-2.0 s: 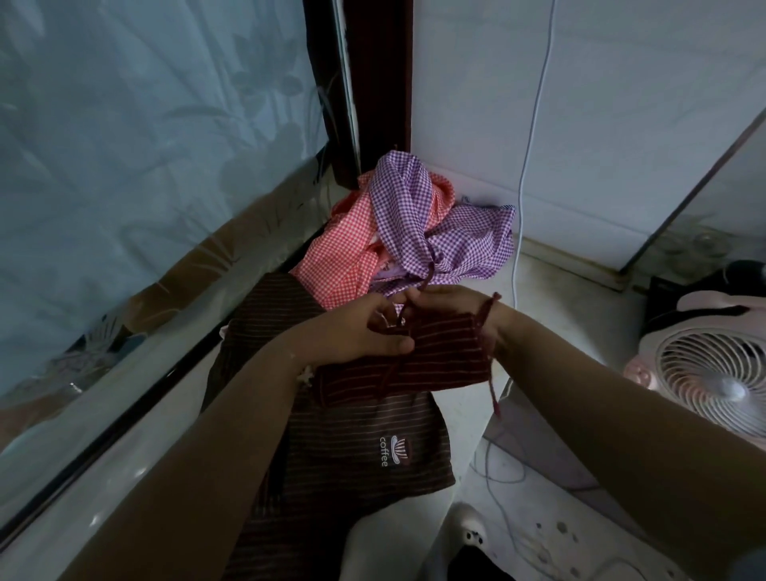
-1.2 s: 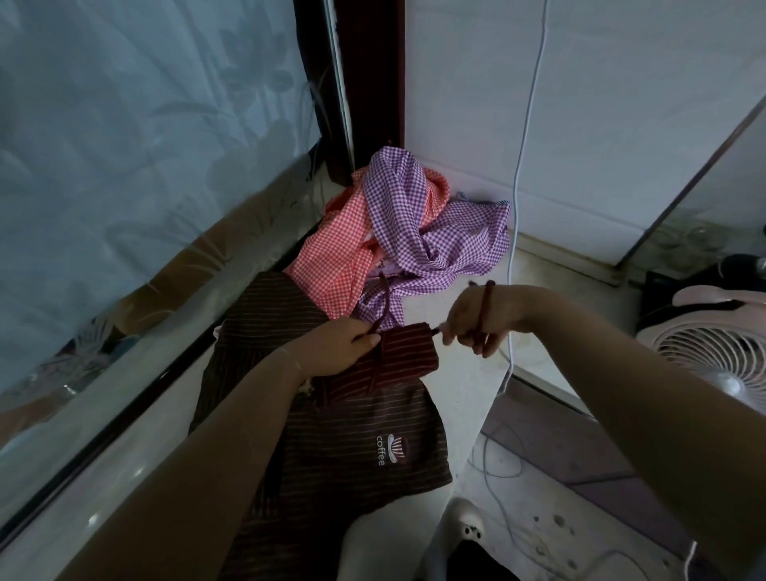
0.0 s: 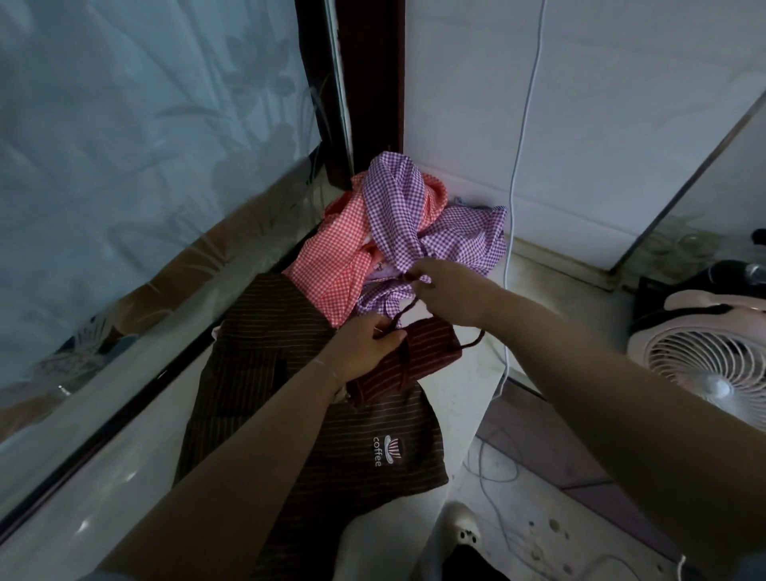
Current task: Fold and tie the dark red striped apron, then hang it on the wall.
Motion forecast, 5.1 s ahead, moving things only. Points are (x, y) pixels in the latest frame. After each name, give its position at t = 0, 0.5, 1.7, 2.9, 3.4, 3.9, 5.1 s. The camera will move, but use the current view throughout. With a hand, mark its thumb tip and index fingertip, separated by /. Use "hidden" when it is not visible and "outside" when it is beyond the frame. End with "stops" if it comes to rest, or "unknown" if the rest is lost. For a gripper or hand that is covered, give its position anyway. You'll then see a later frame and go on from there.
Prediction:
dark red striped apron: (405, 359) (377, 324) (398, 357) (366, 366) (375, 377) (376, 378) (375, 350)
left hand: (404, 329)/(394, 336) (362, 303)/(363, 318) (399, 323)/(402, 318) (369, 329)/(373, 336) (371, 330)/(385, 333) (375, 333)/(386, 341) (375, 327)/(384, 312)
right hand: (412, 280)/(405, 278) (397, 314)/(394, 310) (389, 300)/(395, 297) (375, 329)/(379, 329) (379, 324)/(380, 323) (372, 328)/(372, 321) (385, 317)/(371, 316)

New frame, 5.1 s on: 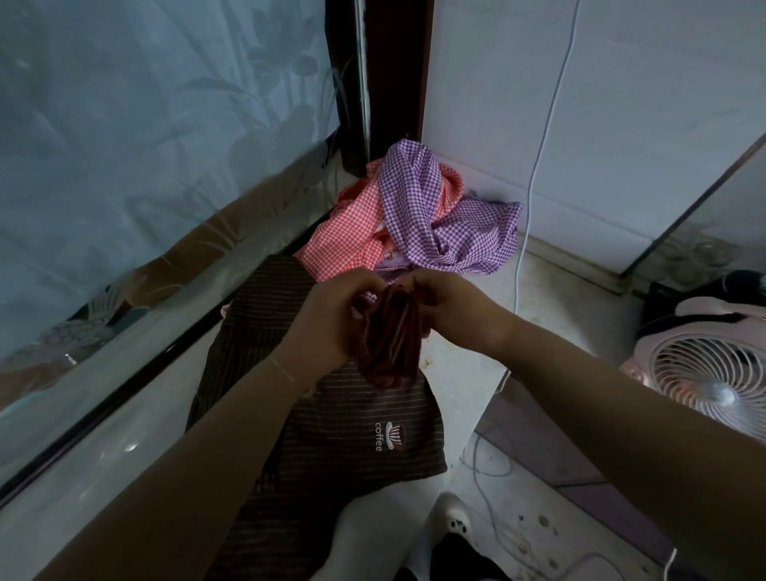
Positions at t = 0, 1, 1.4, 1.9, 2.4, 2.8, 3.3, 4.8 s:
dark red striped apron: (390, 333) (402, 309) (379, 324) (395, 340) (414, 308) (409, 327) (409, 320) (398, 262)
left hand: (393, 310)/(404, 296) (385, 284)/(396, 282) (387, 265)/(383, 259) (409, 299)/(414, 296) (398, 288)/(408, 276) (396, 288)/(403, 277) (405, 274)/(414, 267) (375, 210)/(374, 220)
right hand: (402, 302)/(388, 299) (408, 252)/(416, 273) (393, 266)/(400, 264) (390, 272)/(395, 271) (401, 275)/(399, 251) (413, 281)/(395, 258) (417, 257)/(407, 259) (426, 253)/(434, 231)

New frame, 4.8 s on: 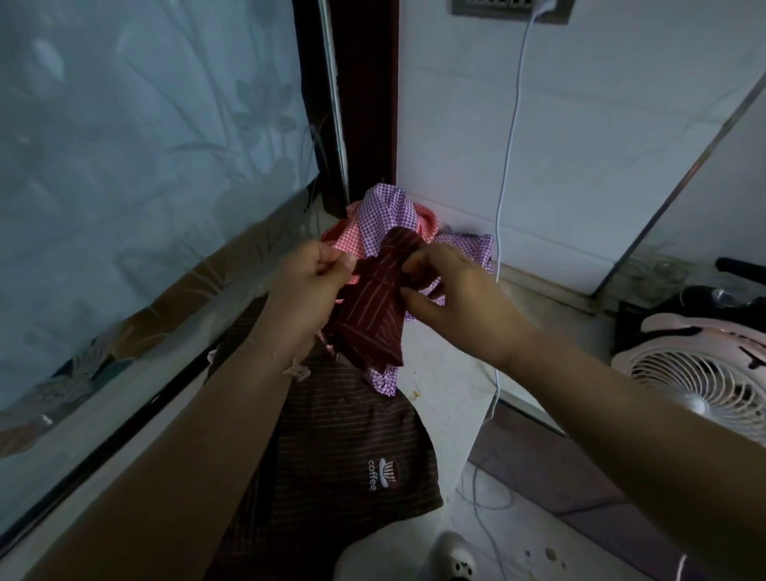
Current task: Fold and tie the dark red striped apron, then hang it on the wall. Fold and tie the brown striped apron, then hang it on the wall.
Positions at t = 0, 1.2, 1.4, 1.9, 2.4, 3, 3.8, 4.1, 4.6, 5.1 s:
dark red striped apron: (376, 300) (599, 21) outside outside outside outside outside hidden hidden hidden
brown striped apron: (308, 457) (308, 457) (308, 457) (308, 457) (308, 457) (308, 457) (308, 457) (308, 457) (308, 457) (283, 350)
left hand: (352, 253)/(353, 262) (576, 28)/outside outside outside outside outside (586, 39)/(588, 20) (421, 253)/(419, 244) (330, 417)/(313, 367) (339, 451)/(312, 398)
right hand: (401, 289)/(407, 269) (614, 34)/(612, 33) outside/(642, 18) outside outside outside (588, 75)/(580, 72) (472, 268)/(467, 267) (391, 403)/(412, 388) (370, 354)/(372, 346)

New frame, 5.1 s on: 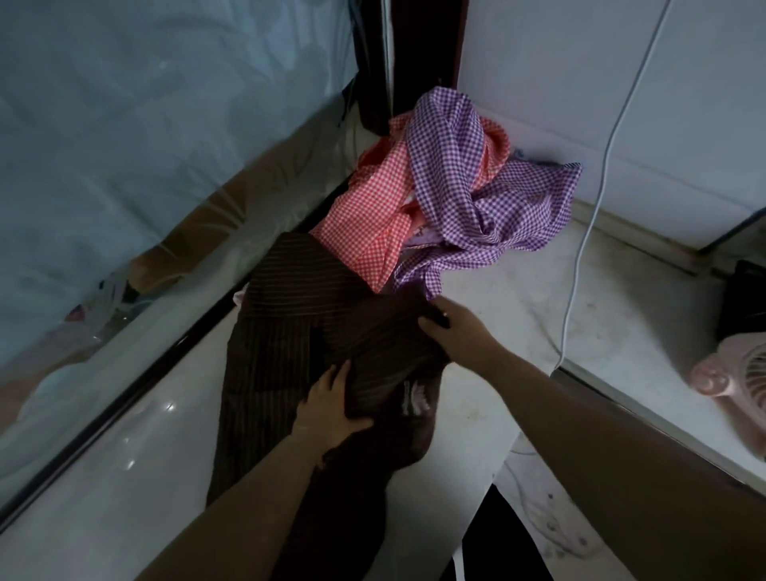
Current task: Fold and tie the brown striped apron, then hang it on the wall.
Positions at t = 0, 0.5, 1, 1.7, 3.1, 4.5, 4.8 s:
brown striped apron: (314, 377) (366, 398) (337, 370) (349, 306) (436, 282) (369, 336) (369, 357)
left hand: (376, 421)/(346, 359) (309, 395)/(267, 393) (198, 310)/(192, 321) (196, 234)/(193, 226) (311, 216)/(284, 186) (293, 159)/(278, 154) (346, 204)/(326, 139)
right hand: (418, 321)/(419, 309) (487, 308)/(507, 285) (516, 235)/(524, 221) (535, 201)/(550, 192) (487, 133)/(465, 161) (354, 187)/(356, 195) (333, 181)/(321, 185)

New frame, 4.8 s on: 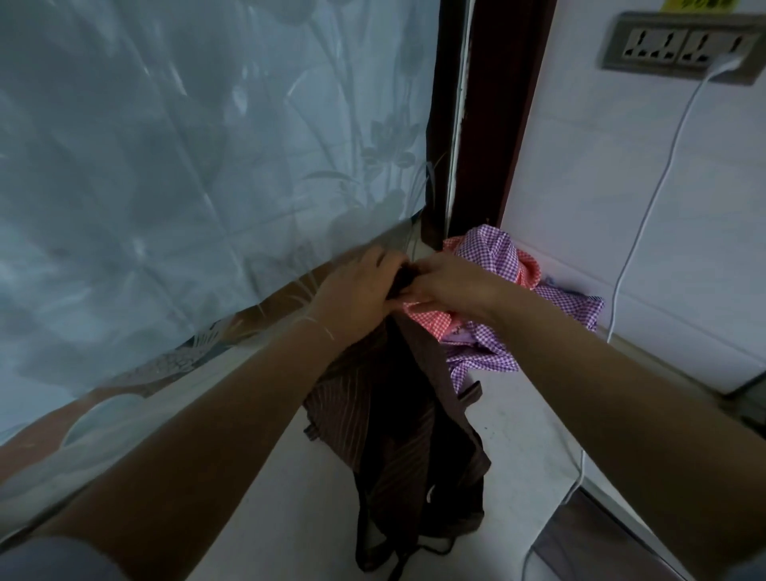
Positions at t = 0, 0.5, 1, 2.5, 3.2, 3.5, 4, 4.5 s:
brown striped apron: (401, 419) (387, 392) (396, 395) (426, 419) (414, 414) (392, 385) (404, 371) (412, 368)
left hand: (407, 302)/(401, 260) (309, 212)/(320, 225) (265, 303)/(253, 302) (450, 230)/(450, 235) (433, 235)/(446, 235) (294, 142)/(303, 150) (264, 188)/(262, 193) (288, 183)/(301, 187)
right hand: (402, 286)/(393, 287) (461, 333)/(460, 325) (496, 299)/(511, 298) (450, 251)/(455, 245) (446, 236)/(452, 238) (438, 328)/(464, 313) (471, 238)/(481, 258) (503, 209)/(536, 221)

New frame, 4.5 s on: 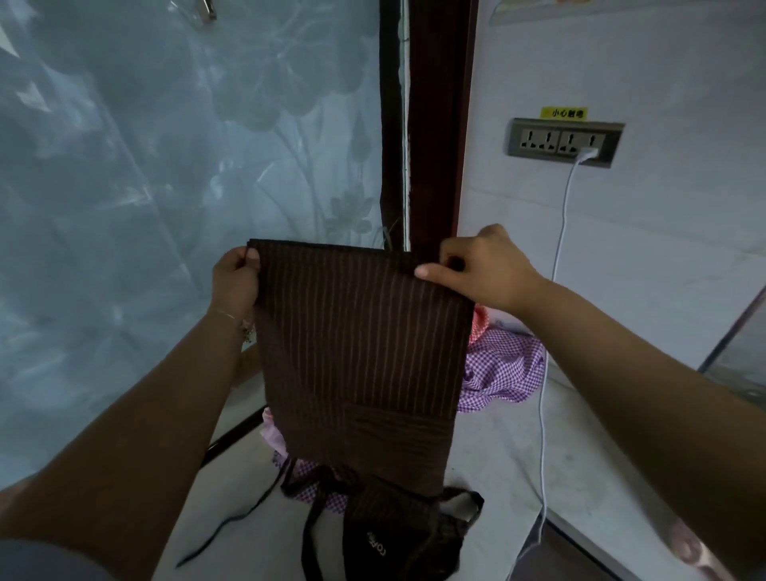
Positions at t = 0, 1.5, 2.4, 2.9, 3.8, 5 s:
brown striped apron: (365, 401) (414, 394) (355, 453) (392, 533) (376, 532) (371, 509)
left hand: (257, 252)/(269, 255) (381, 368)/(358, 371) (271, 414)/(261, 428) (322, 454)/(320, 449) (270, 524)/(267, 525) (215, 544)/(209, 534)
right hand: (419, 266)/(450, 273) (424, 207)/(422, 212) (499, 377)/(494, 370) (507, 424)/(512, 425) (391, 458)/(392, 456) outside/(331, 541)

